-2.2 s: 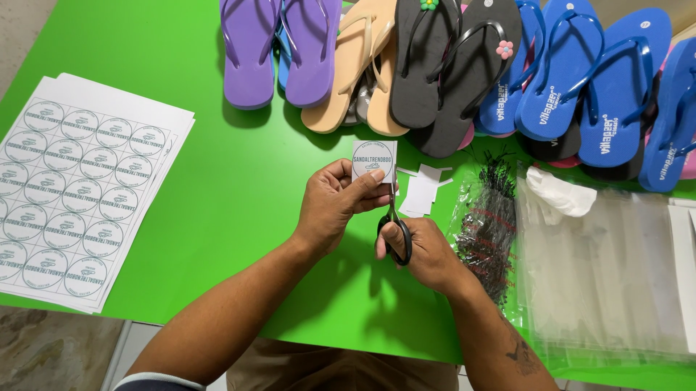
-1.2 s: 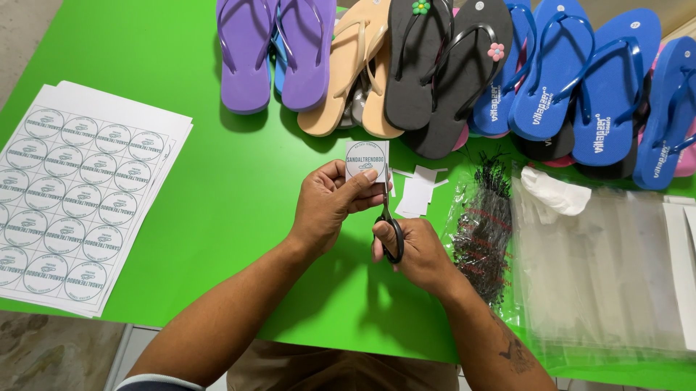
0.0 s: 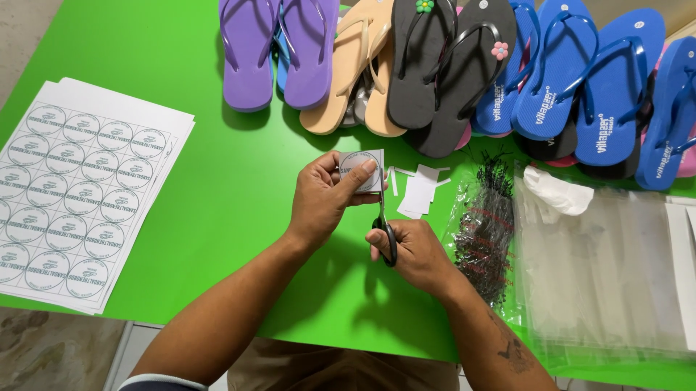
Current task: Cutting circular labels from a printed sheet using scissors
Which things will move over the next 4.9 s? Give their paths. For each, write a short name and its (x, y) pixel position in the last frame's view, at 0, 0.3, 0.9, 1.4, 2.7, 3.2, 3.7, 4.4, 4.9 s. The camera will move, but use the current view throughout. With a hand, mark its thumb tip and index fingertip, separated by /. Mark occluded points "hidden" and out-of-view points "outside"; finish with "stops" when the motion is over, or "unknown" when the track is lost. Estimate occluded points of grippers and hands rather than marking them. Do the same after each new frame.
square paper label with round logo: (361, 172) (367, 178) (366, 177) (366, 177) (369, 186) stops
left hand: (374, 161)/(366, 170) (381, 168)/(372, 177) (379, 167)/(370, 176) (379, 165)/(370, 176) (379, 175)/(370, 182) stops

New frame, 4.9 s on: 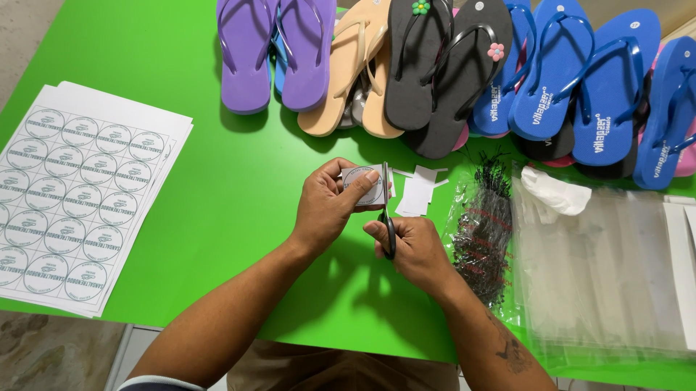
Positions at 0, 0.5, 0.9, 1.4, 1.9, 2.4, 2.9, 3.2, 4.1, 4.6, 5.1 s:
black-handled scissors: (386, 213) (427, 193) (425, 197) (426, 194) (421, 189) stops
square paper label with round logo: (363, 185) (344, 160) (348, 173) (346, 181) (347, 181) (346, 183) (346, 182) (345, 182) (345, 183) (345, 186) (345, 191)
left hand: (375, 173)/(368, 178) (353, 150)/(349, 151) (347, 163)/(340, 152) (349, 179)/(333, 155) (344, 199)/(341, 165) (344, 196)/(338, 158) (346, 198)/(337, 157) (343, 199)/(338, 165) (342, 203)/(338, 167) (347, 204)/(344, 170) (346, 217)/(347, 164)
right hand: (367, 218)/(379, 254) (433, 181)/(393, 218) (425, 190)/(390, 224) (428, 190)/(391, 218) (416, 185)/(381, 197) stops

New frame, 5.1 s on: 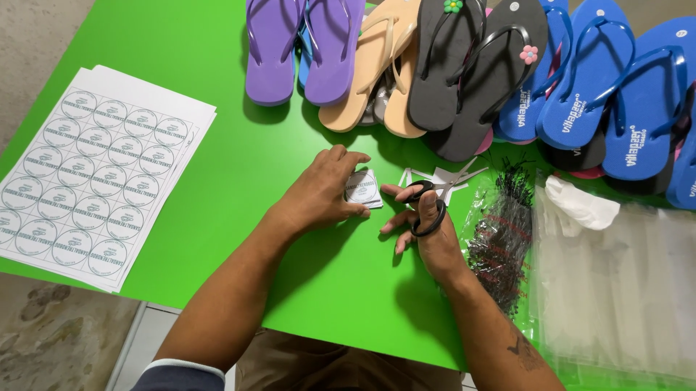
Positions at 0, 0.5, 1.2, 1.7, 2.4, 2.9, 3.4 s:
left hand: (361, 214)/(366, 161) (341, 191)/(356, 159) (359, 211)/(366, 179) (327, 156)/(311, 157) (201, 120)/(178, 117) (205, 117)/(183, 115) (202, 127)/(184, 105)

